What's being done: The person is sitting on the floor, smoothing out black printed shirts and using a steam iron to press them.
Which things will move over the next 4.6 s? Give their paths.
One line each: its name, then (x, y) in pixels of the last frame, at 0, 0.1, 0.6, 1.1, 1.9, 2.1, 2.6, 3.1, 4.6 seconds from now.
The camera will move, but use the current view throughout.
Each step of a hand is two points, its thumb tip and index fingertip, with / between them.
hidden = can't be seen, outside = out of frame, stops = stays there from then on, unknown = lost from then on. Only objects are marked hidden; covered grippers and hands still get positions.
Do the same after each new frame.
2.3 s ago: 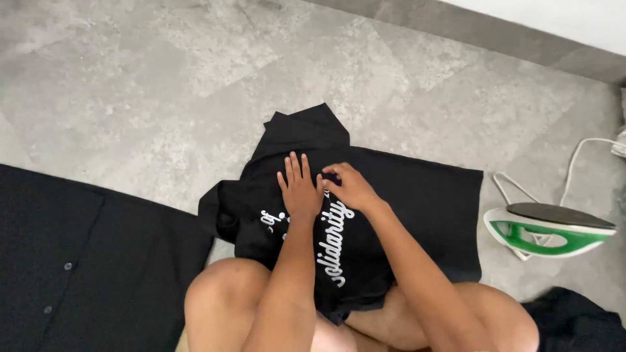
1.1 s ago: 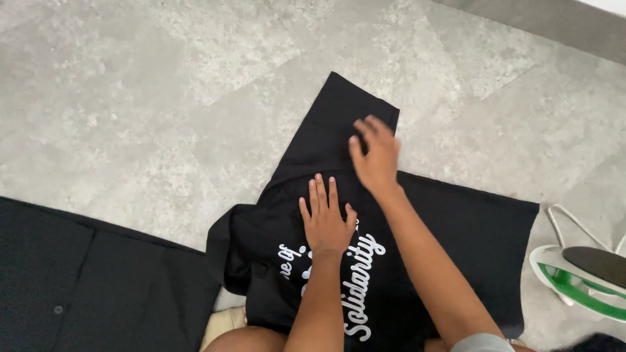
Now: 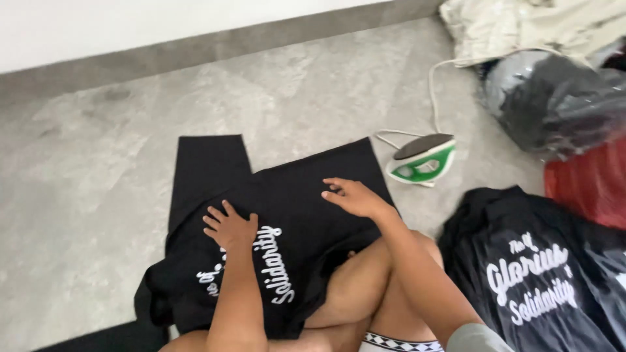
green and white steam iron: (422, 160) (422, 160) (422, 160) (407, 159) (408, 153) (345, 156) (216, 183) (199, 182) (194, 161)
left hand: (253, 216)/(224, 204) (283, 209)/(262, 195) (430, 183)/(418, 175) (426, 188)/(415, 174) (401, 191)/(400, 175) (286, 217)/(285, 207) (231, 242)/(202, 238) (227, 242)/(197, 237) (224, 240)/(198, 236)
right hand: (325, 192)/(324, 181) (360, 187)/(360, 178) (441, 181)/(457, 173) (407, 183)/(418, 175) (405, 174)/(408, 163) (351, 173)/(349, 158) (215, 182)/(205, 174) (193, 190)/(193, 178) (177, 164)/(194, 151)

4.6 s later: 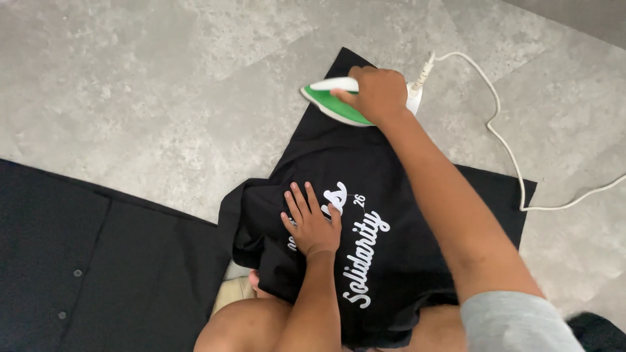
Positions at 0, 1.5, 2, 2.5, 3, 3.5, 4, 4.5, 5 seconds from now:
green and white steam iron: (354, 102) (368, 139) (369, 128) (360, 120) (363, 106) (362, 98) (466, 147) (607, 292) (602, 290)
left hand: (329, 205)/(306, 184) (328, 205)/(305, 183) (328, 205)/(306, 183) (327, 205)/(304, 183) (327, 204)/(304, 182) (328, 204)/(305, 181) (330, 207)/(309, 184) (533, 320)/(541, 315) outside
right hand: (332, 92)/(359, 87) (356, 149)/(372, 130) (353, 127)/(375, 115) (338, 120)/(370, 110) (343, 94)/(375, 94) (341, 81)/(372, 81) (487, 160)/(498, 152) (615, 304)/outside (601, 313)/(603, 309)

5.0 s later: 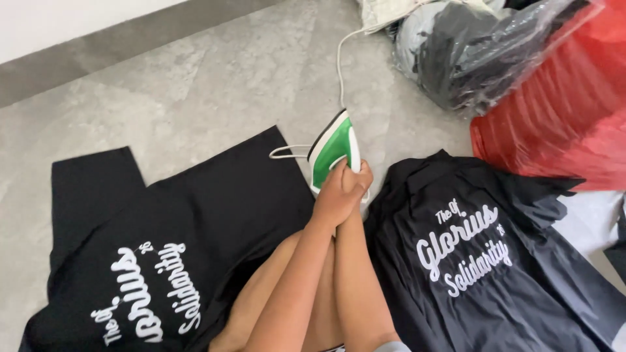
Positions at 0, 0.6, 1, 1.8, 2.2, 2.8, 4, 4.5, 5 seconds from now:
black printed button-up shirt: (171, 249) (171, 249) (171, 249) (185, 250) (175, 237) (169, 239) (189, 209) (163, 233) (177, 267)
left hand: (363, 185)/(347, 158) (362, 186)/(348, 158) (355, 188)/(345, 167) outside/(178, 313) (148, 324)/(133, 311) (113, 332)/(118, 306) (102, 311)/(110, 311) outside outside
right hand: (349, 166)/(350, 163) (348, 162)/(352, 160) (348, 170)/(357, 167) (230, 302)/(215, 276) (225, 253)/(223, 247) (204, 284)/(194, 277) (212, 219)/(210, 210) (248, 196)/(256, 203) (227, 240)/(228, 235)

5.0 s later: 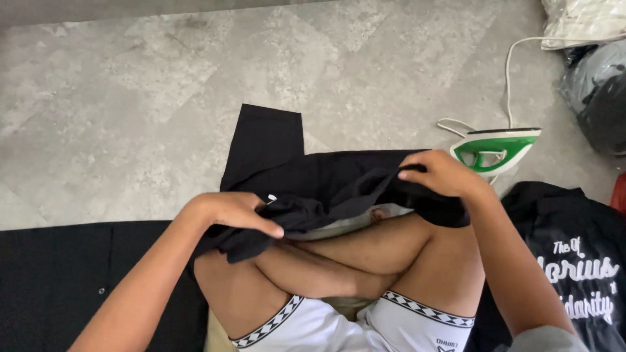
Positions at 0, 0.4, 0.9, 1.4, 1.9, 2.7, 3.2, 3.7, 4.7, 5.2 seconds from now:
black printed button-up shirt: (318, 186) (316, 171) (306, 90) (305, 90) (304, 91) (307, 95) (305, 94) (306, 100) (308, 113) (308, 113)
left hand: (287, 236)/(267, 224) (263, 160)/(259, 151) (211, 143)/(196, 151) (224, 137)/(220, 143) (227, 131)/(223, 132) (236, 130)/(228, 129) (233, 132)/(228, 125) (240, 154)/(226, 144) (345, 191)/(341, 175) (341, 192)/(338, 177)
right hand: (401, 178)/(396, 175) (379, 129)/(377, 129) (323, 146)/(321, 147) (305, 157)/(321, 155) (309, 151)/(320, 137) (310, 150)/(316, 141) (304, 148)/(313, 148) (297, 173)/(307, 151) (422, 169)/(425, 157) (408, 170)/(410, 164)

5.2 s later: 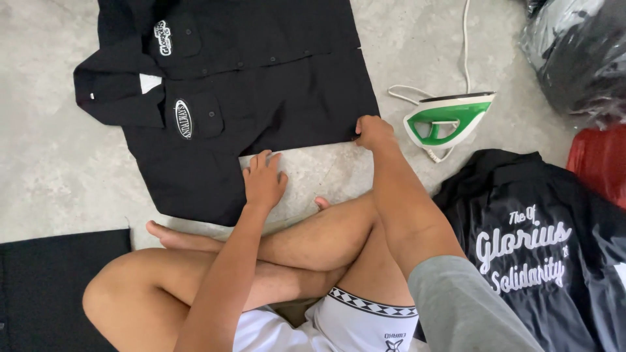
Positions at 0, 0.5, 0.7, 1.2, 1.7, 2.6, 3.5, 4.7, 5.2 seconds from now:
left hand: (281, 174)/(278, 157) (282, 178)/(279, 162) (284, 182)/(281, 167) (290, 177)/(291, 163) (292, 168)/(294, 156) (243, 149)/(269, 145) (292, 207)/(288, 199) (251, 165)/(251, 143) (236, 167)/(239, 150)
right hand: (358, 142)/(359, 135) (366, 141)/(365, 141) (360, 139)/(361, 137) (356, 137)/(357, 138) (341, 140)/(340, 142) (275, 167)/(262, 150) (268, 166)/(265, 164) (380, 131)/(390, 136) (390, 129)/(391, 126)

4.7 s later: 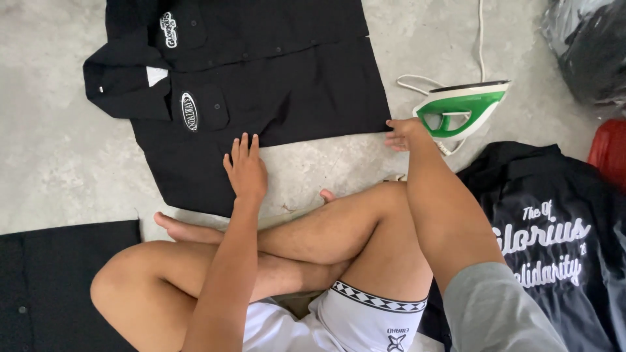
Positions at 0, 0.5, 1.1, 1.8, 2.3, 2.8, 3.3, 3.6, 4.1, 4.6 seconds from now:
left hand: (255, 159)/(255, 137) (241, 161)/(243, 143) (252, 160)/(252, 149) (264, 160)/(254, 169) (295, 155)/(287, 137) (295, 154)/(289, 138) (297, 152)/(290, 136) (297, 152)/(290, 139) (298, 153)/(290, 139) (306, 153)/(287, 145)
right hand: (386, 123)/(398, 128) (397, 121)/(399, 118) (343, 125)/(344, 104) (329, 149)/(331, 146) (313, 111)/(317, 93) (351, 62)/(361, 47) (335, 68)/(350, 40) (312, 87)/(319, 60) (339, 81)/(352, 54) (283, 126)/(274, 97)

